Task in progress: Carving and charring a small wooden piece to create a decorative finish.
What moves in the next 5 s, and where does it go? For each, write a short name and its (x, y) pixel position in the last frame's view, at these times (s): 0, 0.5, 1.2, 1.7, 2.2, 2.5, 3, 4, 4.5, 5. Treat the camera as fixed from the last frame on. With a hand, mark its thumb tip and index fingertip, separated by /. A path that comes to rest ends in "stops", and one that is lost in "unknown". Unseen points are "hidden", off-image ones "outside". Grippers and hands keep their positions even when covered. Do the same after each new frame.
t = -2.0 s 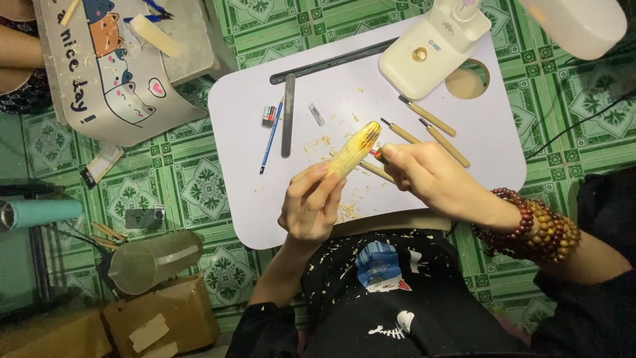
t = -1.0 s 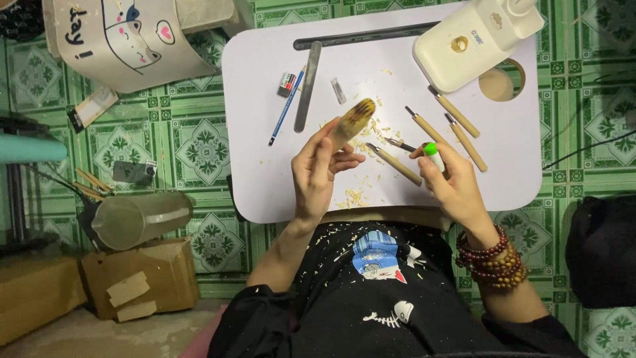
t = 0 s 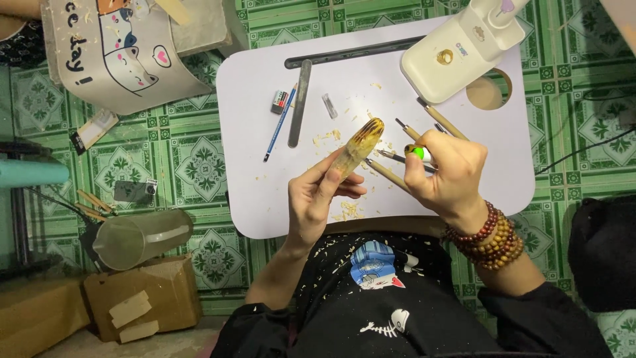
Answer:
carved wooden piece with charred tip: (358, 148) (359, 151) (363, 158) (359, 161) stops
white lighter with green button: (420, 154) (408, 150) (410, 153) (415, 154) (419, 150) (420, 151) (420, 149) (412, 157) stops
left hand: (334, 171)/(346, 147) (336, 174)/(345, 147) (336, 182)/(352, 157) (328, 182)/(350, 163) (323, 187)/(346, 168) (323, 187)/(346, 168) (326, 187)/(348, 166) (331, 189)/(345, 160) stops
right hand: (406, 152)/(418, 160) (393, 149)/(419, 139) (395, 153)/(424, 138) (402, 151)/(430, 133) (404, 153)/(435, 129) (408, 153)/(439, 130) (408, 151)/(438, 127) (404, 161)/(430, 134) (406, 156)/(435, 132) (403, 162)/(432, 132)

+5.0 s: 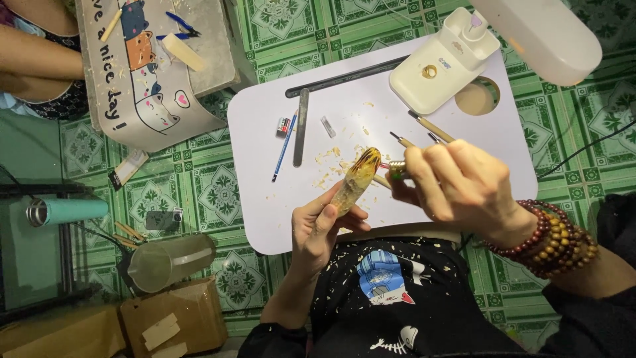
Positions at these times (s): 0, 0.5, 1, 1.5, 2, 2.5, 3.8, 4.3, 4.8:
left hand: (331, 206)/(344, 179) (335, 205)/(341, 172) (338, 205)/(345, 169) (342, 205)/(343, 167) (347, 205)/(344, 166) stops
right hand: (391, 177)/(417, 149) (386, 181)/(410, 155) (386, 173)/(408, 150) (389, 164)/(414, 141) (394, 159)/(410, 142) (387, 155)/(406, 135) (390, 171)/(407, 142) (382, 178)/(402, 154) (385, 174)/(403, 149)

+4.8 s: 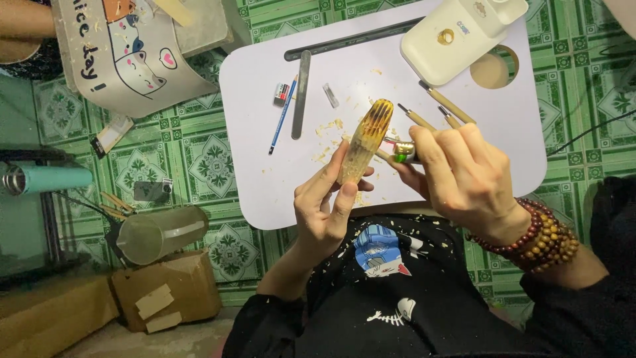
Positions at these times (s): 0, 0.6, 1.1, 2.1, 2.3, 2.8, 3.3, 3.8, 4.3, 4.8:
white lighter with green button: (406, 151) (410, 142) (408, 144) (407, 138) (407, 147) (404, 150) (405, 149) (406, 149) (407, 149) (408, 142)
left hand: (352, 186)/(349, 140) (350, 186)/(348, 143) (350, 188)/(348, 144) (351, 188)/(346, 145) (352, 185)/(343, 143) (355, 179)/(339, 143) (356, 182)/(342, 153) stops
right hand: (394, 149)/(415, 121) (397, 138)/(419, 106) (393, 143)/(420, 111) (398, 137)/(421, 107) (395, 146)/(423, 118) (394, 147)/(418, 124) (392, 143)/(420, 122) (394, 143)/(424, 120) (394, 145)/(423, 123) (397, 140)/(421, 110)

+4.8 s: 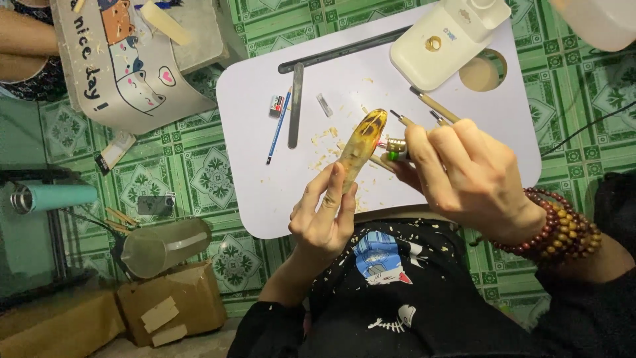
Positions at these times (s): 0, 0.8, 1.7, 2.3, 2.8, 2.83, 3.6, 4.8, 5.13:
white lighter with green button: (399, 149) (402, 146) (397, 159) (403, 154) (406, 151) (406, 151) (403, 153) (454, 161) (452, 164)
left hand: (351, 186)/(338, 165) (351, 187)/(338, 168) (348, 185)/(344, 170) (351, 185)/(346, 172) (344, 180)/(347, 173) (344, 180)/(347, 173) (348, 181)/(353, 175) (342, 176)/(348, 153) (336, 166)/(349, 144)
right hand: (388, 148)/(410, 118) (391, 144)/(414, 117) (389, 155)/(409, 135) (393, 154)/(416, 128) (396, 150)/(418, 123) (395, 151)/(416, 126) (394, 149)/(416, 127) (429, 167)/(438, 153) (429, 164)/(436, 157)

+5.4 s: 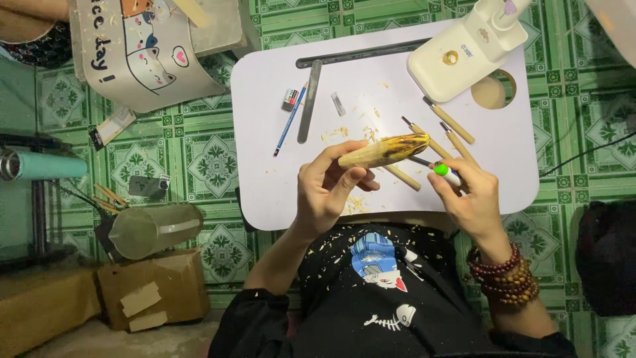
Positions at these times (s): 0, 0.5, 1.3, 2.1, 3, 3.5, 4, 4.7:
carved wooden piece with charred tip: (385, 151) (381, 150) (392, 143) (389, 152) (379, 151) (395, 156) stops
white lighter with green button: (448, 175) (427, 187) (418, 179) (437, 193) (433, 176) (437, 190) (441, 181) (444, 182)
left hand: (362, 171)/(366, 145) (357, 166)/(366, 148) (373, 170)/(370, 140) (373, 179)/(367, 150) (366, 179)/(359, 154) (383, 179)/(374, 158) stops
right hand: (430, 171)/(434, 165) (423, 186)/(407, 185) (436, 152)/(411, 196) (452, 196)/(441, 162) (442, 177)/(426, 154) (441, 191)/(434, 172) (441, 177)/(440, 160) (444, 185)/(453, 158)

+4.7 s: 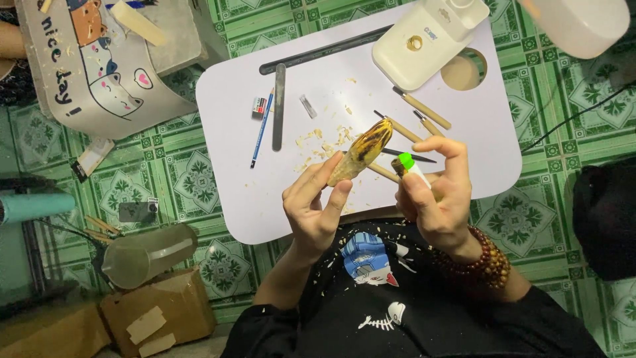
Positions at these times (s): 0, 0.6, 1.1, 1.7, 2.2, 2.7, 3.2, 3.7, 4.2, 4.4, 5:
carved wooden piece with charred tip: (361, 152) (360, 154) (362, 152) (362, 155) (371, 159) (367, 159) (350, 149) (344, 147) (344, 138) (339, 138) (338, 139)
white lighter with green button: (411, 173) (416, 170) (417, 151) (407, 155) (419, 157) (419, 164) (429, 130) (417, 123) (386, 141) (371, 138) (394, 166)
left hand: (349, 181)/(341, 154) (350, 181)/(339, 158) (352, 181)/(340, 157) (354, 186)/(341, 161) (364, 188)/(347, 163) (361, 190)/(347, 166) (340, 176)/(331, 152) (335, 174)/(326, 151) (339, 166)/(326, 143) (334, 167)/(320, 144) (334, 166)/(319, 145)
right hand: (412, 175)/(418, 148) (392, 171)/(410, 167) (394, 151)/(430, 146) (389, 158)/(421, 150) (393, 153)/(420, 141) (395, 167)/(427, 153) (447, 126)/(404, 124) (426, 129)/(391, 108) (394, 126)/(379, 160) (380, 123)/(359, 149) (403, 153)/(393, 182)

